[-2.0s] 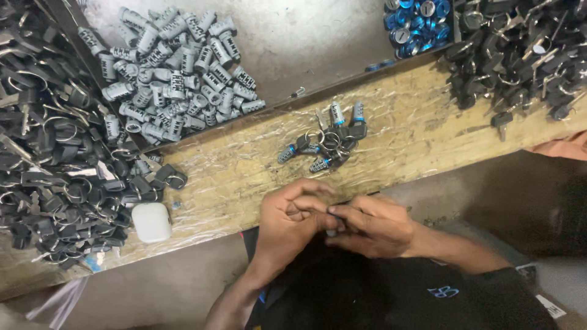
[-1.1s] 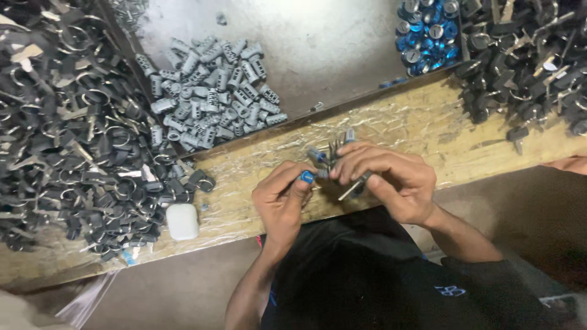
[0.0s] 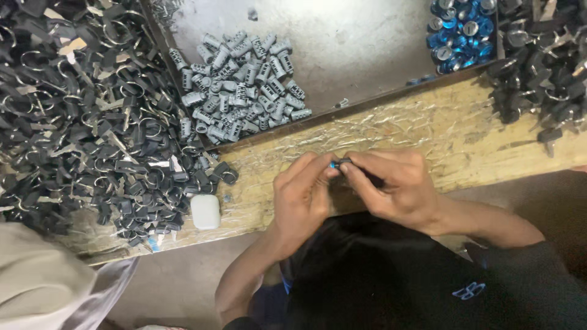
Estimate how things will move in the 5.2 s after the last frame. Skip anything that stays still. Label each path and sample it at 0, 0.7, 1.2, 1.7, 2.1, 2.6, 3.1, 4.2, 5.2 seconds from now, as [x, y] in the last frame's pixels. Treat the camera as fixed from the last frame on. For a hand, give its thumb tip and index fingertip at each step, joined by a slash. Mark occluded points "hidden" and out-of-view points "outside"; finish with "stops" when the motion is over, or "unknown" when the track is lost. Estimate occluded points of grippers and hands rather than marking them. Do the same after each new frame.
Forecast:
grey lock cylinder with blue cap: [333, 166] [425, 135] [405, 131] stops
black-headed keys on a ring: [353, 168] [398, 143] [387, 129] stops
bunch of blue-capped lock cylinders with keys: hidden [356, 159] [363, 150] [348, 143] stops
left hand: [327, 171]/[337, 150] [358, 165]/[352, 135] [346, 186]/[365, 156] [326, 160]/[327, 147] [317, 159]/[322, 155] [318, 165]/[320, 163] [312, 158]/[315, 159] [350, 161]/[354, 165] [343, 171]/[342, 174]
right hand: [348, 170]/[348, 161] [432, 132]/[422, 109] outside [357, 60]/[359, 53] [347, 56]/[338, 48] outside outside [365, 159]/[361, 155] outside

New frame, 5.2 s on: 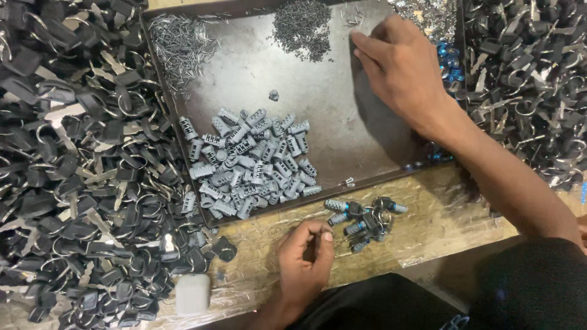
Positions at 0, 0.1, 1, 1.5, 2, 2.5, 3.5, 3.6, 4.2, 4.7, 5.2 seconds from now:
grey slotted lock cylinder: hidden hidden hidden hidden hidden hidden hidden hidden hidden [346, 148] [356, 235]
left hand: [330, 234]/[329, 237] [332, 237]/[331, 240] [345, 244]/[351, 240] [351, 255]/[348, 251] [347, 246]/[348, 245] [340, 245]/[346, 243] [334, 233]/[335, 226] [332, 234]/[332, 227] [334, 238]/[338, 238] [315, 223]/[321, 228] [343, 237]/[349, 242]
right hand: [361, 55]/[358, 42] [364, 72]/[363, 62] [353, 246]/[363, 245] [362, 249]/[368, 240] [364, 240]/[364, 231] [349, 254]/[361, 251] [356, 237]/[346, 229] [353, 238]/[341, 229] [344, 227]/[340, 215] [355, 158]/[351, 140] [364, 239]/[360, 222]

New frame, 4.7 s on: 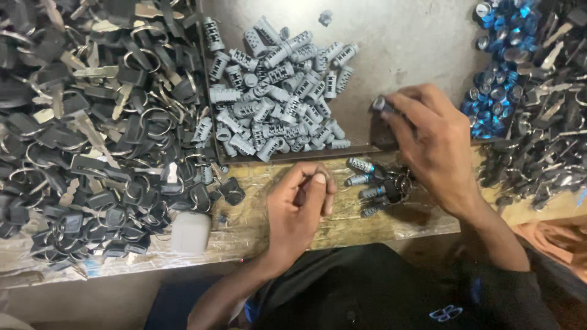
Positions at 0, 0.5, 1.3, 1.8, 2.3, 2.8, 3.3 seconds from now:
grey slotted lock cylinder: [381, 105] [366, 200] [359, 203] [308, 197] [326, 202] [329, 201] [354, 251]
round blue lock cap: hidden hidden hidden hidden [430, 83] [415, 128] [358, 246]
left hand: [327, 181]/[332, 187] [357, 200]/[361, 206] [355, 211]/[350, 200] [304, 195]/[305, 189] [324, 201]/[322, 196] [327, 202]/[326, 198] [357, 243]/[349, 233]
right hand: [387, 118]/[388, 96] [372, 206]/[375, 188] [359, 210]/[362, 193] [449, 95]/[458, 86] [434, 95]/[446, 80] [415, 126]/[419, 122] [355, 259]/[366, 242]

